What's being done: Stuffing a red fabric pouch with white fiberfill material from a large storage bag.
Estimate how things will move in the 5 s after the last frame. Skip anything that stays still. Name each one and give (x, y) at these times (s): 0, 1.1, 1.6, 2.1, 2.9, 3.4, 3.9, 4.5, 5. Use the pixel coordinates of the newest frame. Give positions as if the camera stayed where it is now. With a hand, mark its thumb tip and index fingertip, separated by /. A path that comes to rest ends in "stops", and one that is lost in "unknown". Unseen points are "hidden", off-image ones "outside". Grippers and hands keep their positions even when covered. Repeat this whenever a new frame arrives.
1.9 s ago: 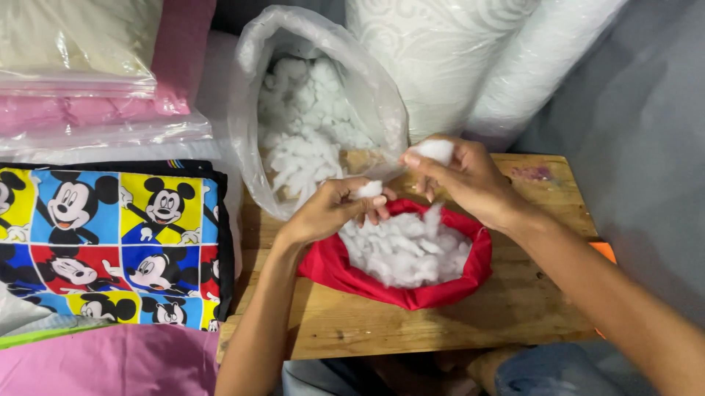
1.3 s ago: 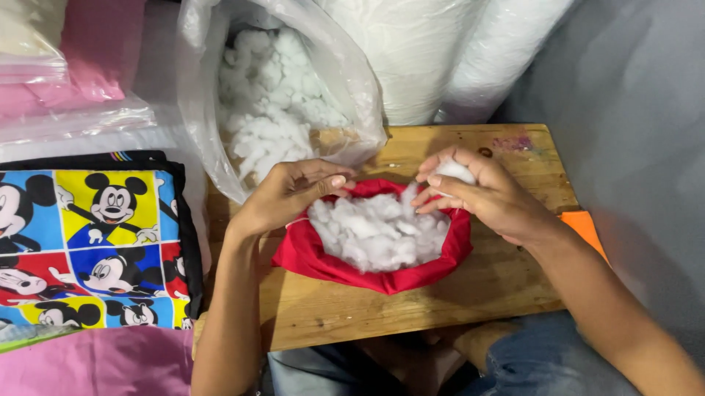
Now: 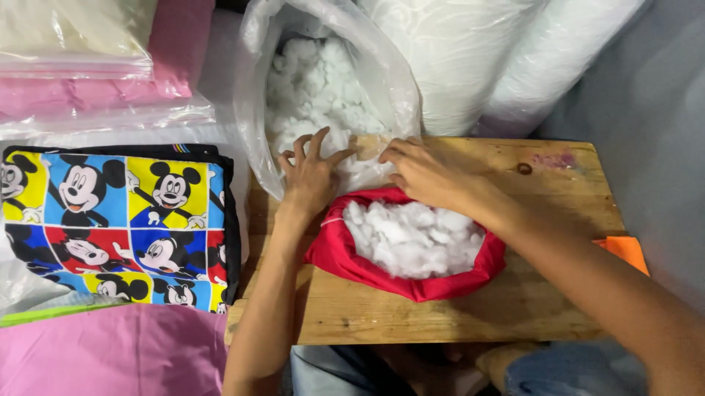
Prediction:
white fiberfill clump: hidden (387, 177) (411, 195) (416, 204) (415, 225) hidden hidden hidden hidden
left hand: (331, 179)/(349, 156) (347, 168)/(353, 139) (396, 201)/(394, 188) (400, 204)/(400, 188) (355, 146)/(354, 142) (385, 243)/(388, 210) (322, 148)/(313, 131) (332, 174)/(304, 132) (323, 192)/(317, 179)
right hand: (386, 177)/(381, 165) (399, 181)/(403, 203) (430, 206)/(424, 200) (426, 228)/(416, 180) (430, 238)/(435, 251) (452, 214)/(448, 198) (435, 186)/(431, 176) (353, 165)/(339, 147) (361, 161)/(352, 145)

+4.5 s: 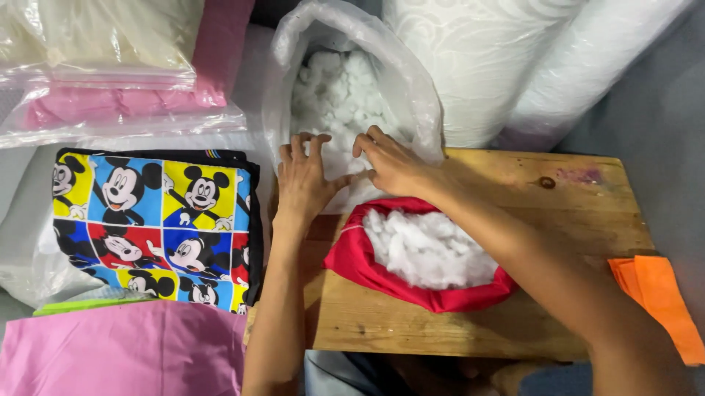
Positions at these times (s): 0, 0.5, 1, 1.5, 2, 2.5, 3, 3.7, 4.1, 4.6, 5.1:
white fiberfill clump: hidden hidden (358, 163) (400, 166) (460, 171) (433, 187) (424, 182) (425, 189) (457, 220) hidden hidden
left hand: (352, 182)/(326, 141) (343, 199)/(337, 186) (356, 176)/(352, 158) (392, 183)/(391, 172) (389, 237)/(392, 230) (406, 229)/(408, 173) (398, 186)/(398, 182) (413, 196)/(412, 179) (388, 169)/(383, 158) (338, 150)/(331, 129) (355, 159)/(364, 149)
right hand: (372, 174)/(359, 156) (380, 170)/(372, 155) (352, 191)/(338, 152) (395, 185)/(390, 146) (457, 193)/(457, 178) (443, 197)/(436, 184) (440, 188)/(441, 186) (437, 195)/(440, 188) (469, 222)/(455, 202) (477, 166)/(471, 155) (472, 171)/(470, 166)

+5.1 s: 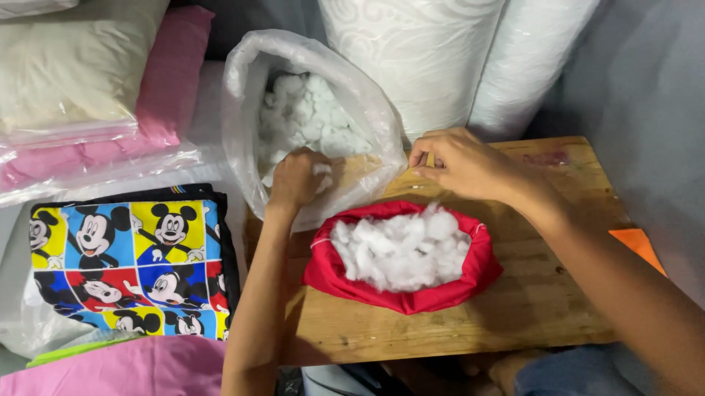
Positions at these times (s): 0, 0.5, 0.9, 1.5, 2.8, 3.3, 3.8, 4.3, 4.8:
white fiberfill clump: (321, 174) (294, 132) (317, 138) (401, 187) (410, 188) (405, 189) (349, 171) (406, 188) (404, 181)
left hand: (322, 175)/(330, 164) (315, 128)/(316, 116) (311, 123)/(320, 105) (365, 187)/(374, 176) (399, 182)/(408, 170) (399, 192)/(405, 181) (351, 179)/(353, 168) (407, 197)/(403, 193) (388, 165)/(390, 165)
right hand: (420, 173)/(419, 169) (347, 180)/(346, 132) (313, 150)/(320, 127) (413, 195)/(417, 169) (434, 195)/(443, 183) (433, 191)/(433, 180) (436, 224)/(429, 213) (413, 204)/(419, 189) (424, 193)/(433, 193)

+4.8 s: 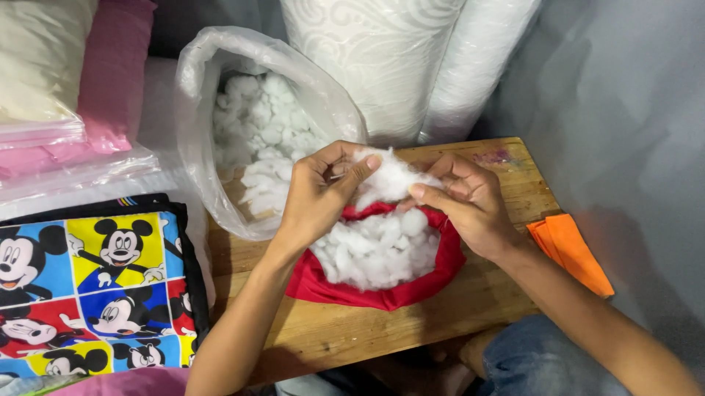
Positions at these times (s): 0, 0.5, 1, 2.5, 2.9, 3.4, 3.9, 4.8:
white fiberfill clump: (389, 179) (403, 181) (356, 150) (427, 184) (413, 224) hidden hidden hidden
large white fiberfill clump: hidden hidden hidden hidden hidden hidden (293, 179) (272, 174)
left hand: (374, 164)/(373, 164) (382, 179)/(384, 161) (334, 148)/(331, 128) (326, 171)/(325, 151) (376, 264)/(382, 232) (310, 173)/(317, 155) (291, 215)/(288, 185) (265, 147)/(263, 150)
right hand: (410, 190)/(419, 189) (424, 192)/(428, 162) (411, 200)/(402, 194) (419, 202)/(433, 173) (435, 219)/(429, 195) (434, 214)/(427, 195) (416, 218)/(414, 194) (376, 206)/(371, 176)

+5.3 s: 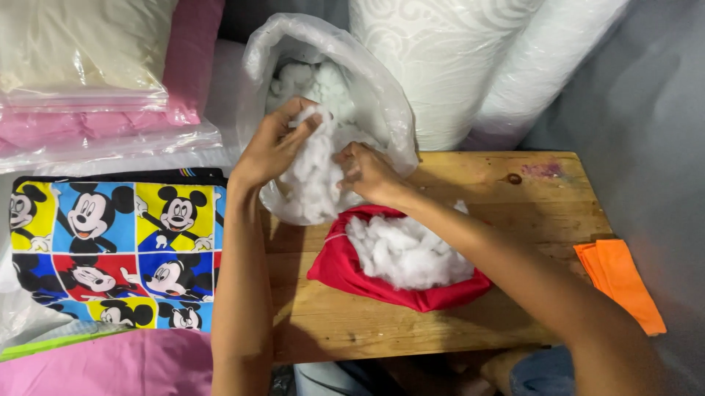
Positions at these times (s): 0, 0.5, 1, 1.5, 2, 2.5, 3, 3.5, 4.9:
large white fiberfill clump: (315, 152) (344, 149) (405, 178) (372, 162) (421, 187) (429, 190) (363, 145) (415, 169) (373, 159)
left hand: (318, 117)/(324, 116) (356, 127)/(353, 115) (423, 145)/(404, 145) (373, 115)/(363, 125) (450, 166)/(428, 159) (446, 165)/(418, 171) (359, 116)/(350, 135) (442, 152)/(417, 155) (385, 172)/(386, 151)
right hand: (336, 187)/(338, 159) (378, 156)/(372, 112) (422, 205)/(429, 186) (456, 239)/(447, 212) (451, 233)/(455, 171) (427, 226)/(441, 177) (464, 227)/(470, 209) (456, 229)/(465, 172) (486, 187)/(497, 177)

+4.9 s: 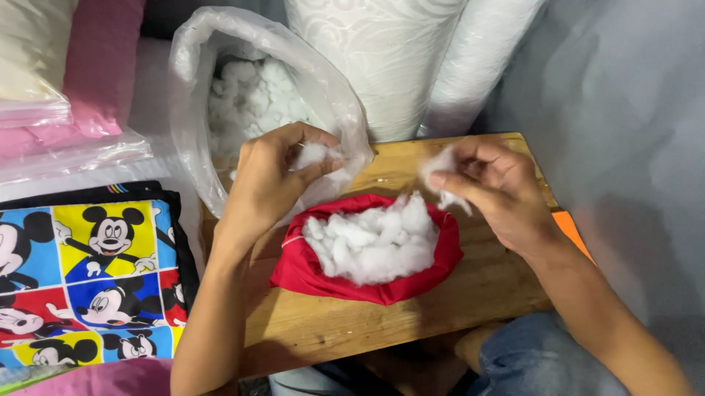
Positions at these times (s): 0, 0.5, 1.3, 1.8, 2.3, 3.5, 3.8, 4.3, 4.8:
large white fiberfill clump: (317, 157) (344, 180) (329, 221) hidden hidden hidden hidden hidden hidden
left hand: (331, 170)/(331, 148) (369, 189)/(372, 172) (332, 230)/(332, 212) (340, 223)/(335, 221) (340, 201)/(340, 199) (348, 206)/(345, 203) (350, 211)/(347, 207) (346, 207)/(346, 205) (379, 232)/(378, 200)
right hand: (433, 177)/(443, 165) (406, 217)/(402, 163) (388, 219)/(386, 214) (379, 229)/(374, 232) (384, 281)/(363, 230) (385, 259)/(376, 250) (384, 287)/(343, 243) (372, 282)/(374, 267) (387, 285)/(376, 249)

